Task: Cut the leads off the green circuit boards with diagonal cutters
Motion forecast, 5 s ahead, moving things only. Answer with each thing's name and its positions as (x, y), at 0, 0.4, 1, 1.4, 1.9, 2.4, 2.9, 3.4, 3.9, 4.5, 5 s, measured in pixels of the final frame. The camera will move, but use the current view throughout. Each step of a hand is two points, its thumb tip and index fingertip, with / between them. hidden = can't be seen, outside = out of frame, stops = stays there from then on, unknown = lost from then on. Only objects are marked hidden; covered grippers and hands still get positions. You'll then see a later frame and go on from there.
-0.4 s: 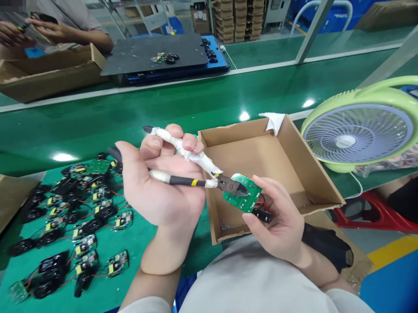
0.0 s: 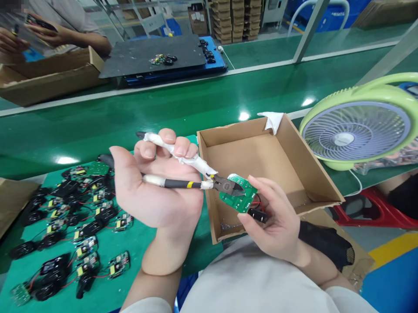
diagonal cutters with taped handles: (189, 184) (189, 187) (190, 180) (192, 173) (191, 174) (197, 176) (192, 175) (194, 173) (196, 174) (185, 173) (194, 176)
green circuit board with wired black plug: (238, 193) (238, 193) (230, 192) (228, 189) (233, 186) (234, 185) (228, 189) (232, 185) stops
left hand: (108, 141)/(148, 166) (96, 140)/(151, 168) (135, 132)/(157, 162) (140, 129)/(159, 158) (130, 129)/(167, 147) (144, 129)/(170, 156) (151, 129)/(164, 158) (138, 129)/(170, 146) (156, 125)/(171, 155) (125, 132)/(156, 152) (146, 130)/(172, 151)
right hand: (240, 213)/(249, 178) (240, 213)/(249, 178) (234, 210)/(239, 179) (231, 203)/(234, 175) (235, 200)/(241, 173) (235, 200)/(242, 172) (230, 203)/(237, 175) (233, 199)/(240, 173) (233, 200)/(239, 173) (233, 198)/(238, 174) (235, 197)/(239, 173)

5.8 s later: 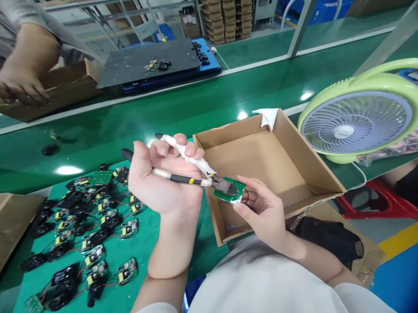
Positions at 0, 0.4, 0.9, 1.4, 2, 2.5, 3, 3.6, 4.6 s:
diagonal cutters with taped handles: (191, 181) (198, 181) (195, 183) (197, 181) (181, 178) (199, 181) (215, 179) (207, 176) (212, 176)
green circuit board with wired black plug: (230, 190) (230, 191) (228, 191) (226, 194) (229, 198) (245, 203) (254, 198) (256, 194) (266, 198)
left hand: (131, 139)/(161, 160) (145, 138)/(173, 158) (147, 140)/(168, 167) (139, 140)/(169, 161) (120, 142)/(148, 160) (156, 142)/(174, 160) (172, 144)/(194, 160) (156, 146)/(183, 158) (180, 141)/(187, 156)
right hand: (233, 203)/(235, 178) (231, 206)/(236, 179) (228, 208)/(236, 180) (227, 211)/(240, 177) (237, 209)/(245, 185) (256, 218)/(264, 187) (262, 215)/(273, 185) (269, 204)/(275, 180) (277, 207)/(275, 192)

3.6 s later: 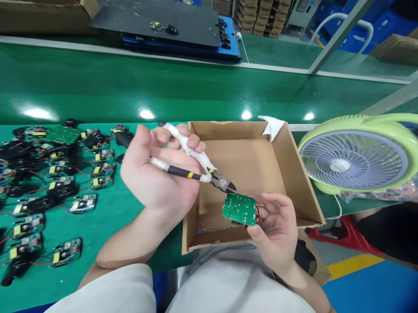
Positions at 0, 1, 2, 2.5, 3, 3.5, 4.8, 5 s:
diagonal cutters with taped handles: (190, 175) (196, 175) (201, 171) (203, 169) (202, 170) (201, 168) (200, 163) (200, 163)
green circuit board with wired black plug: (240, 209) (248, 216) (249, 195) (251, 196) (247, 199) (251, 198) (249, 202) (248, 204)
left hand: (137, 121)/(167, 147) (170, 125)/(173, 144) (179, 128)/(185, 142) (186, 126)/(190, 142) (186, 125)/(186, 146) (183, 122)/(184, 140) (179, 123)/(182, 138) (182, 125)/(184, 139)
right hand: (250, 224)/(264, 199) (257, 229)/(259, 212) (249, 208)/(261, 198) (248, 210)/(262, 201) (245, 212)/(259, 203) (248, 213)/(262, 206) (248, 216)/(260, 207) (250, 219)/(260, 207)

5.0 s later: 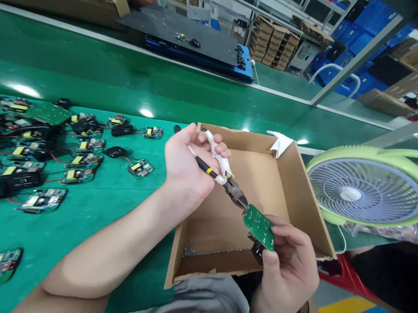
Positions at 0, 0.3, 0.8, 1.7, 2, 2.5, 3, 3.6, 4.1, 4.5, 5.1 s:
diagonal cutters with taped handles: (210, 170) (209, 171) (210, 175) (213, 179) (214, 179) (216, 186) (218, 195) (217, 196) (220, 197) (215, 194) (201, 186)
green circuit board with wired black plug: (259, 227) (259, 230) (253, 227) (244, 232) (243, 231) (241, 227) (248, 222) (250, 224) (250, 221) (247, 219) (244, 215)
left hand: (198, 127)/(198, 141) (201, 128)/(200, 141) (202, 129)/(201, 145) (206, 129)/(205, 147) (208, 133)/(207, 148) (194, 126)/(204, 150) (178, 132)/(202, 160) (183, 132)/(201, 156) (188, 132)/(204, 158) (183, 131)/(198, 156) (181, 129)/(186, 150)
right hand: (262, 248)/(272, 233) (265, 253)/(271, 233) (251, 250)/(268, 234) (246, 251)/(267, 225) (244, 251)/(268, 224) (235, 250)/(267, 223) (237, 244)/(264, 230) (262, 242)/(277, 235) (249, 239)/(274, 229) (243, 238)/(273, 227) (240, 240)/(282, 228)

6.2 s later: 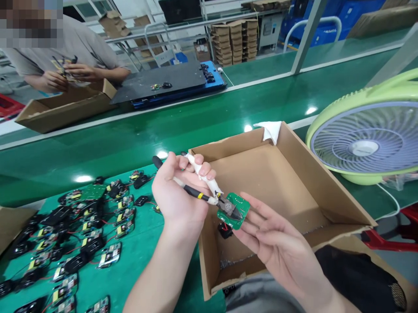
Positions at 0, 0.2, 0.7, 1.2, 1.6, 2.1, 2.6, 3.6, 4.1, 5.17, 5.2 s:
diagonal cutters with taped handles: (201, 195) (201, 196) (199, 198) (200, 197) (200, 194) (192, 200) (189, 200) (192, 191) (191, 191) (183, 193) (183, 193)
green circuit board with wired black plug: (234, 210) (234, 211) (232, 214) (229, 213) (231, 211) (241, 204) (249, 203) (247, 209) (246, 208) (258, 205) (260, 206)
left hand: (170, 152)/(181, 169) (170, 152)/(184, 169) (168, 151)/(178, 174) (167, 151)/(180, 176) (156, 148)/(181, 166) (121, 163)/(152, 183) (121, 161)/(155, 180) (156, 148)/(166, 175) (155, 147)/(167, 173) (123, 150)/(148, 173) (123, 150)/(149, 173)
right hand: (254, 233)/(247, 196) (255, 231)/(248, 197) (255, 234)/(252, 202) (253, 234)/(242, 197) (254, 231)/(240, 195) (259, 220)/(259, 198) (264, 205)/(267, 204) (257, 217)/(267, 207) (254, 214)/(264, 208) (273, 207)/(270, 188) (274, 207)/(271, 188)

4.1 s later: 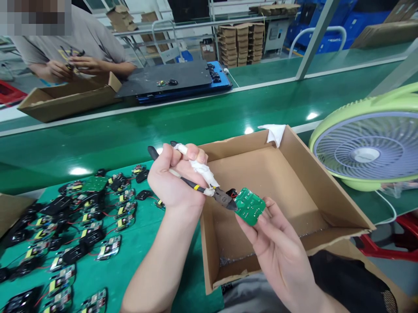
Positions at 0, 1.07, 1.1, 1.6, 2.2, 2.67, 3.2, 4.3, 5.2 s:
diagonal cutters with taped handles: (197, 187) (188, 188) (188, 189) (186, 199) (196, 202) (201, 201) (201, 198) (199, 198) (198, 200)
green circuit board with wired black plug: (250, 206) (262, 204) (263, 205) (262, 208) (271, 223) (264, 227) (265, 225) (260, 231) (262, 224)
left hand: (164, 142)/(175, 168) (134, 142)/(157, 166) (134, 142)/(158, 167) (143, 155)/(156, 171) (152, 159)/(164, 177) (163, 156)/(175, 174) (168, 156)/(176, 175) (169, 152)/(175, 178) (147, 155)/(166, 180)
right hand: (258, 212)/(268, 207) (277, 207)/(274, 188) (277, 206)/(274, 188) (277, 209)/(277, 198) (261, 240)/(293, 229) (256, 241)/(287, 235) (258, 236)/(289, 236) (252, 242)/(282, 239) (253, 238)/(282, 235)

